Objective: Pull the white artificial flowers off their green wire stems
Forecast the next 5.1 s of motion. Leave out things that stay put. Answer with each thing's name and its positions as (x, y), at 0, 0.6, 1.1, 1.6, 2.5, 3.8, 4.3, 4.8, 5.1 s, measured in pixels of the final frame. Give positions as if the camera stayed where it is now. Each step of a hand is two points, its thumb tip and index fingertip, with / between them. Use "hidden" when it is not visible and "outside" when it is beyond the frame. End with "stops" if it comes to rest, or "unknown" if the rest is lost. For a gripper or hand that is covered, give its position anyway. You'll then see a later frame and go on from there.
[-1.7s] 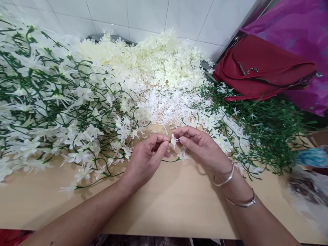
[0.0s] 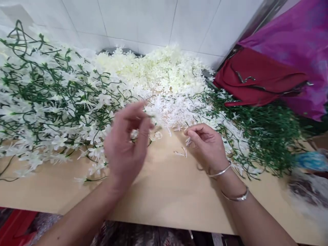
small white artificial flower: (188, 141) (182, 149) (200, 143) (184, 141) (181, 135) (180, 137) (179, 136) stops
left hand: (152, 124)/(148, 105) (167, 141)/(180, 130) (175, 134)/(173, 132) (185, 136)/(181, 134) (185, 135)/(182, 132) (181, 138)/(182, 133) (182, 136)/(183, 136) (182, 135)/(183, 134) (181, 134)/(183, 132)
right hand: (187, 132)/(188, 134) (178, 151)/(183, 151) (180, 144)/(184, 134) (180, 141)/(181, 141) (187, 141)/(184, 139) (183, 137)/(182, 140) stops

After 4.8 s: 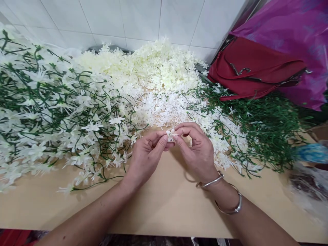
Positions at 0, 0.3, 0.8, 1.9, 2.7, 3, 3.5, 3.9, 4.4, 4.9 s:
small white artificial flower: (171, 135) (171, 134) (176, 138) (182, 130) (186, 128) (185, 127) (199, 121) (187, 130) (179, 147) (176, 146)
green wire stem: hidden hidden hidden hidden hidden (192, 97) (181, 124) (176, 152) (170, 160) (178, 155)
left hand: (173, 135)/(175, 133) (172, 134)/(174, 132) (173, 144)/(178, 136) (180, 102)/(185, 101) (186, 111)/(189, 112) (186, 97)/(186, 97) (174, 132)/(172, 135) (173, 133)/(178, 131) (169, 138)/(174, 135) (172, 142)/(177, 140)
right hand: (176, 135)/(174, 137) (174, 135)/(173, 138) (173, 137)/(173, 136) (185, 131)/(185, 134) (185, 128)/(187, 131) (186, 128)/(186, 130) (198, 118)/(199, 120) (186, 129)/(188, 131) (181, 146)/(182, 147) (177, 147)/(176, 149)

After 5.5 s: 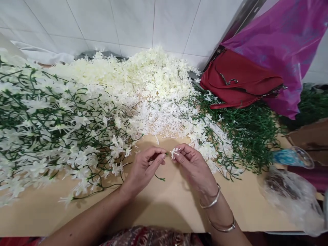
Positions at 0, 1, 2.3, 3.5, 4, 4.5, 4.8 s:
small white artificial flower: (174, 153) (171, 157) (172, 156) (174, 157) (170, 159) (171, 156) (170, 160)
green wire stem: (155, 173) (158, 175) (156, 173) (157, 174) (158, 173) (158, 172) (157, 180)
left hand: (164, 155)/(167, 154) (168, 158)/(168, 161) (168, 157)/(169, 158) (168, 159)/(170, 161) (167, 159)/(168, 162) (164, 157)/(169, 156) (165, 158)/(168, 159)
right hand: (173, 152)/(174, 153) (171, 156)/(174, 158) (171, 156)/(172, 153) (170, 157)/(174, 157) (168, 156)/(172, 158) (175, 142)/(176, 142) (179, 138)/(179, 142)

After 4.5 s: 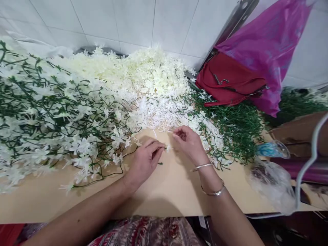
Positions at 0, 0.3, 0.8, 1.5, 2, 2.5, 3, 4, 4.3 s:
green wire stem: (157, 160) (155, 166) (157, 162) stops
small white artificial flower: hidden (173, 131) (195, 125) (175, 126) (180, 130) (181, 130) (179, 128) (179, 129) (183, 129)
left hand: (162, 148)/(167, 147) (163, 149)/(166, 150) (177, 131)/(179, 131) (174, 124)/(171, 124) (176, 131)/(180, 128) (178, 132)/(182, 130) (175, 131)/(178, 125) (176, 132)/(178, 131) (174, 129)/(176, 126)
right hand: (172, 136)/(173, 135) (176, 132)/(176, 136) (196, 125)/(197, 124) (180, 130)/(180, 131) (181, 132)/(181, 135) (181, 131)/(181, 134) (180, 129)/(181, 131) (179, 129)/(181, 131) (184, 129)/(186, 130)

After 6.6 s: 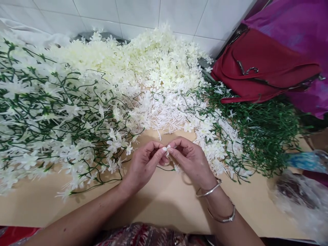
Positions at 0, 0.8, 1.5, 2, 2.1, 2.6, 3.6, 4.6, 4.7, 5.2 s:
small white artificial flower: (177, 168) (169, 174) (170, 170) hidden hidden hidden hidden hidden hidden hidden
small white artificial flower: hidden hidden hidden (188, 127) (188, 128) (178, 134) (172, 131) (168, 134) (168, 134) (163, 130)
left hand: (166, 149)/(166, 152) (166, 150)/(166, 153) (165, 150)/(166, 150) (149, 151)/(153, 132) (168, 159)/(180, 144) (164, 137)/(167, 130) (157, 129)/(157, 131) (164, 136)/(167, 135) (164, 136)/(166, 135) (162, 131)/(161, 130)
right hand: (167, 149)/(168, 150) (168, 149)/(170, 149) (175, 143)/(177, 140) (191, 132)/(189, 127) (188, 132)/(187, 126) (181, 137)/(177, 140) (175, 132)/(172, 137) (165, 135)/(167, 139) (165, 134)/(168, 138) (167, 132)/(165, 133)

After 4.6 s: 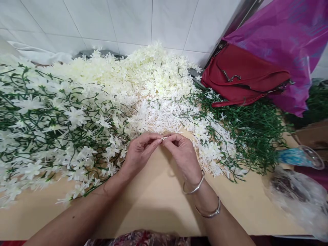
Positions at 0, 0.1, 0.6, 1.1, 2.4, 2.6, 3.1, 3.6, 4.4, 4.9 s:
left hand: (161, 141)/(163, 139) (161, 140)/(163, 139) (158, 135)/(158, 135) (159, 138)/(158, 133) (161, 138)/(159, 136) (161, 138)/(159, 137) (160, 135)/(157, 133) (161, 138)/(160, 136) stops
right hand: (162, 139)/(164, 143) (162, 139)/(164, 142) (163, 136)/(161, 138) (162, 137)/(164, 134) (163, 137)/(164, 140) (163, 136)/(163, 140) (166, 138)/(171, 138) (164, 138)/(168, 137) (162, 138)/(169, 136) (163, 137)/(169, 133)

